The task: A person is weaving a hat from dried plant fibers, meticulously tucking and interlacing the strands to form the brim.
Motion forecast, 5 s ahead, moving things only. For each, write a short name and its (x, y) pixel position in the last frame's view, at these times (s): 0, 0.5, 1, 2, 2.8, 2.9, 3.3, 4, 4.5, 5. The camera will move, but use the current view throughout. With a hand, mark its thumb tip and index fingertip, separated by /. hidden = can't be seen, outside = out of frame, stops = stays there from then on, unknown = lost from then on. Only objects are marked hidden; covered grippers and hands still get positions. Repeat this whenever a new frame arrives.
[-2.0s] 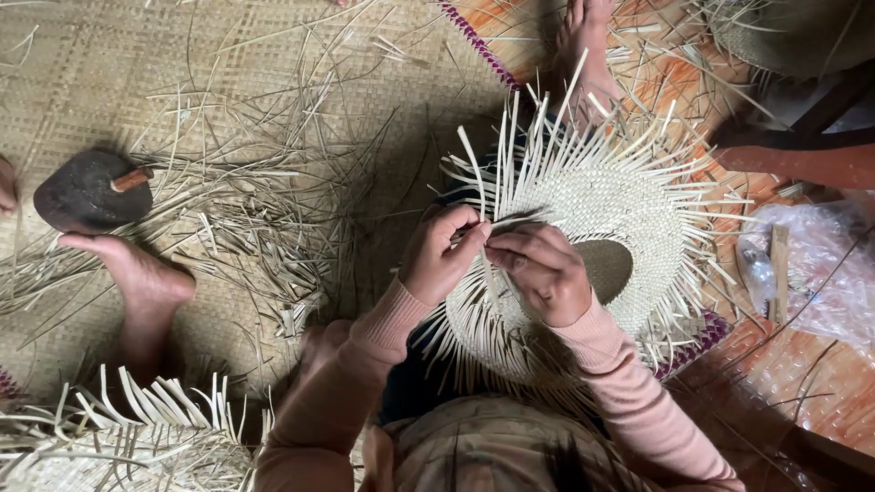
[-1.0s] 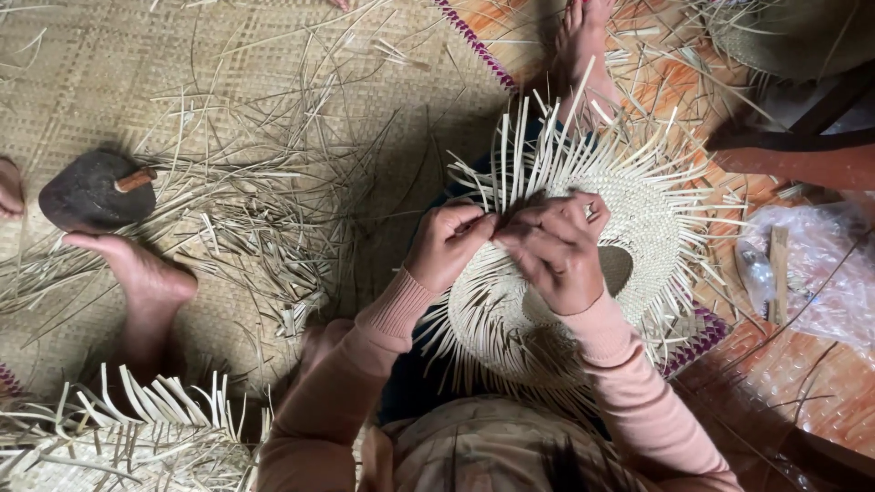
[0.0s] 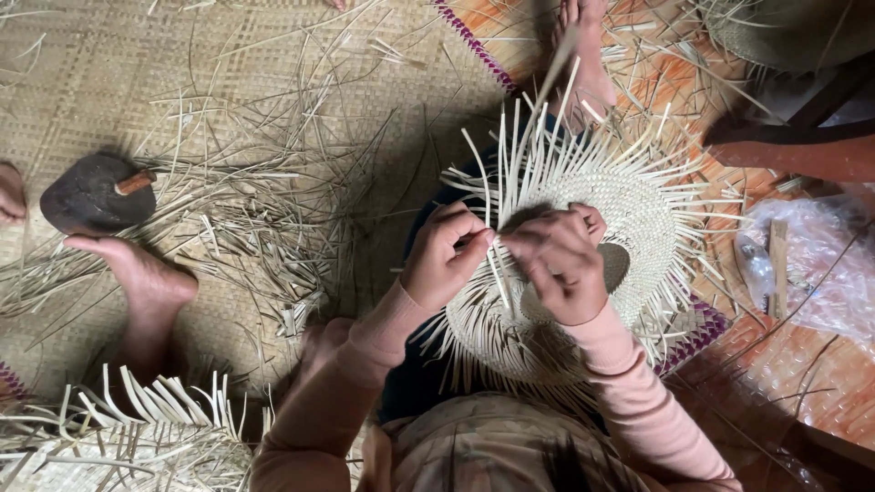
partly woven straw hat with fringed brim: (567, 269) (563, 273) (564, 272) (569, 273) (560, 260) (557, 260) (547, 266) (567, 269) (576, 274) (574, 270)
left hand: (492, 231)/(486, 246) (500, 232)/(493, 248) (495, 238)/(501, 234) (495, 210)/(503, 196) (447, 230)/(433, 227) (451, 229)/(441, 229) (483, 233)/(478, 241) (487, 259)/(488, 273) (504, 277)/(503, 279) (494, 268)/(494, 276)
right hand: (508, 250)/(499, 246) (502, 221)/(503, 223) (501, 236)/(500, 231) (484, 233)/(499, 211) (498, 233)/(500, 219) (492, 225)/(495, 216) (547, 214)/(547, 208) (509, 304)/(506, 284) (536, 254)/(531, 258) (538, 308)/(534, 300)

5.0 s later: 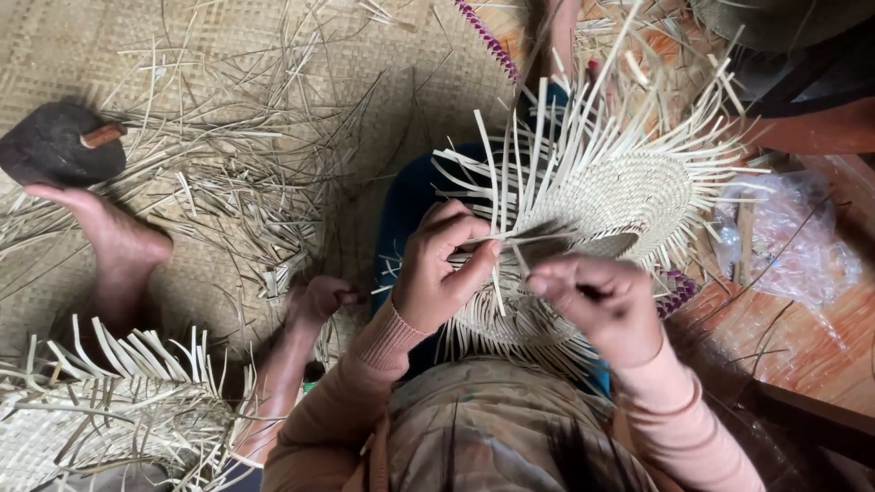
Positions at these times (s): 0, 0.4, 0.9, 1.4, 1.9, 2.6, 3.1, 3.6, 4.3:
left hand: (496, 241)/(496, 249) (500, 248)/(498, 251) (523, 246)/(503, 256) (530, 255)/(503, 260) (497, 225)/(491, 244) (498, 243)/(510, 243) (494, 252)/(513, 247) (512, 246)/(515, 252) (508, 241)/(515, 248)
right hand: (539, 284)/(536, 276) (512, 298)/(508, 294) (531, 292)/(524, 293) (534, 249)/(546, 249) (520, 265)/(515, 266) (513, 261)/(513, 264) (531, 248)/(534, 248) (539, 234)/(550, 242) (528, 253)/(526, 245)

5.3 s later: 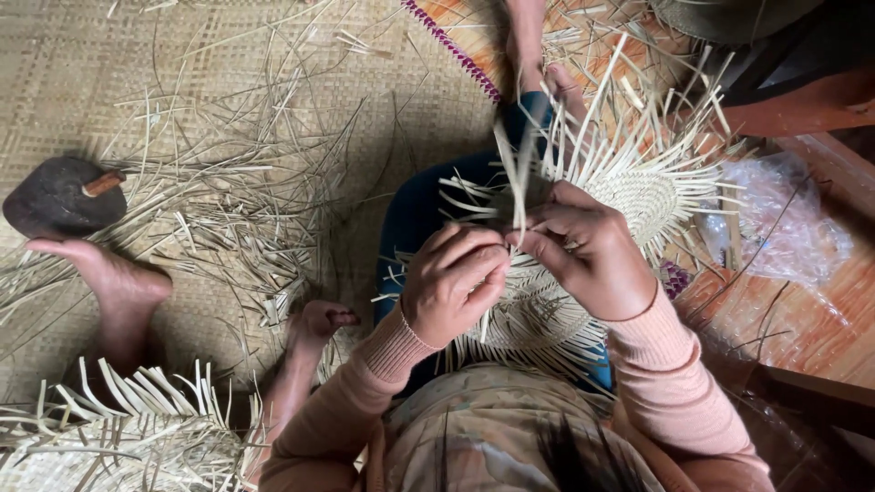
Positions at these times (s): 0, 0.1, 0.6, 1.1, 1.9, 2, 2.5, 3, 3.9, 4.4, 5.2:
partly woven straw hat with fringed brim: (574, 249) (575, 248) (577, 245) (579, 248) (565, 245) (565, 246) (553, 248) (563, 247) (556, 236) (565, 242) (591, 253)
left hand: (501, 257)/(508, 260) (494, 254)/(504, 265) (506, 249)/(502, 257) (512, 254)/(505, 259) (489, 233)/(482, 234) (485, 229)/(491, 234) (480, 206)/(484, 205) (489, 193)/(463, 183) (480, 178)/(477, 142) (453, 168)/(471, 151) (478, 197)/(479, 173)
right hand: (513, 234)/(528, 243) (521, 237)/(527, 232) (500, 282)/(510, 290) (524, 216)/(535, 230) (515, 236)/(505, 231) (493, 236)/(491, 219) (481, 211)/(494, 213) (496, 195)/(505, 198) (486, 183)/(492, 173) (482, 220)/(469, 209) (477, 264)/(483, 261)

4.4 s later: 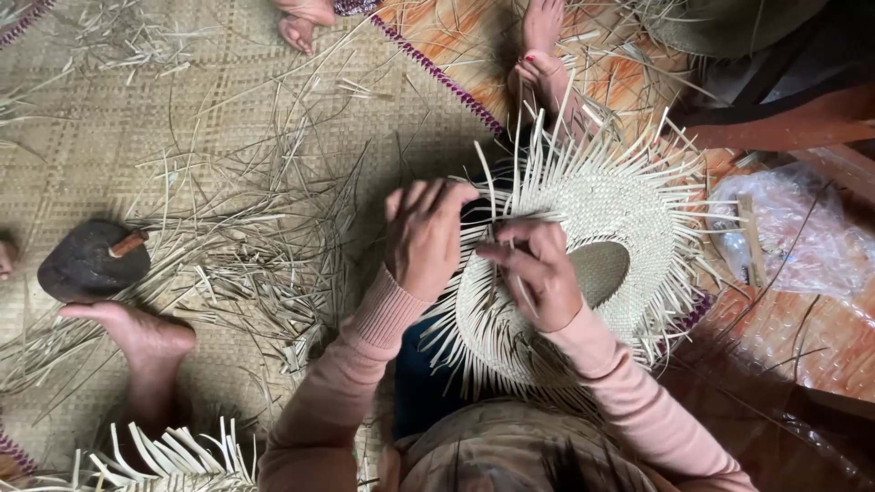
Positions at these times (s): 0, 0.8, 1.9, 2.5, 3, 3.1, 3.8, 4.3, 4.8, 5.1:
partly woven straw hat with fringed brim: (571, 273) (599, 282) (571, 281) (554, 276) (546, 254) (549, 239) (539, 281) (528, 284) (538, 276) (537, 276)
left hand: (456, 210)/(472, 193) (483, 236)/(481, 214) (453, 237)/(436, 265) (450, 228)/(453, 235) (443, 248)/(444, 247) (445, 259)/(446, 261) (437, 282)/(435, 271) (442, 288)/(441, 285) stops
right hand: (489, 258)/(475, 249) (488, 300)/(494, 296) (460, 324)/(462, 324) (468, 338)/(460, 327) (588, 269)/(583, 267) (583, 261)/(586, 252) (568, 308)/(555, 294) (459, 288)/(458, 296) (461, 289)/(455, 288) (457, 277)/(453, 277)

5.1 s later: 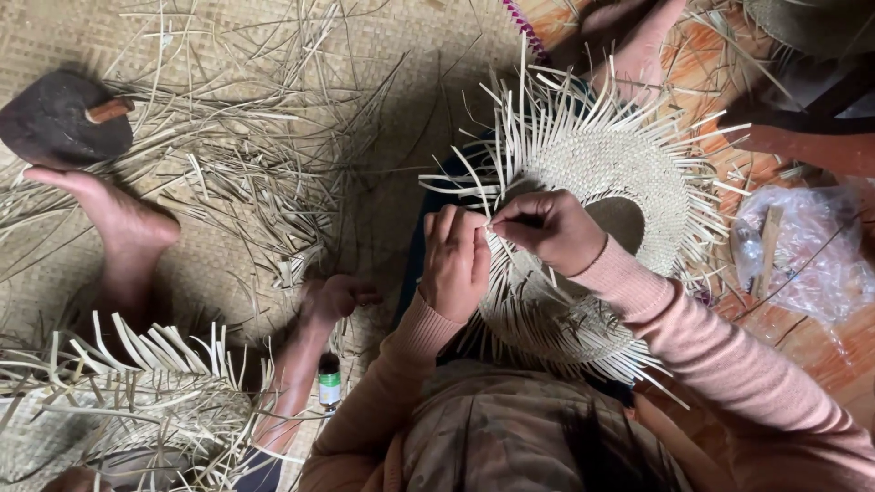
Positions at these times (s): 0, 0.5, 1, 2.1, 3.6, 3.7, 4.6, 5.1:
partly woven straw hat with fringed brim: (588, 241) (600, 245) (605, 244) (623, 243) (638, 253) (638, 253) (625, 251) (618, 248)
left hand: (483, 233)/(486, 232) (483, 232)/(487, 233) (483, 223)/(485, 227) (493, 225)/(502, 228) (510, 217)/(505, 228) (515, 221)/(507, 233) (501, 222)/(502, 230) (511, 228)/(515, 226)
right hand: (497, 223)/(492, 222) (502, 210)/(493, 209) (512, 198)/(507, 200) (508, 226)/(507, 218) (535, 242)/(529, 245) (541, 237)/(530, 231) (515, 236)/(524, 235) (514, 215)/(511, 215)

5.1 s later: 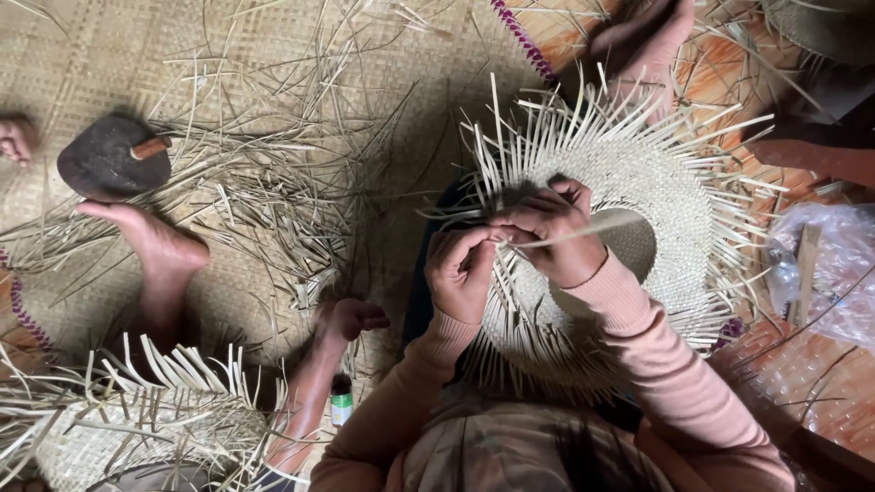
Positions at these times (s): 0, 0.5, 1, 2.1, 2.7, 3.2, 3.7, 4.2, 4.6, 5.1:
partly woven straw hat with fringed brim: (595, 253) (598, 252) (584, 250) (572, 262) (581, 270) (593, 272) (591, 273) (595, 267) (599, 275) (603, 277)
left hand: (493, 238)/(495, 236) (464, 201)/(460, 205) (470, 221)/(470, 220) (480, 268)/(484, 277) (479, 278)/(478, 287) (482, 278)/(474, 284) (478, 273)/(472, 280) (474, 269)/(472, 270) stops
right hand: (494, 225)/(492, 226) (480, 235)/(478, 229) (488, 251)/(488, 251) (497, 280)/(494, 276) (494, 261)/(487, 260) (495, 248)/(492, 249) (483, 258)/(473, 268) (489, 234)/(483, 240) (489, 250)/(479, 253) (494, 257)/(472, 258)

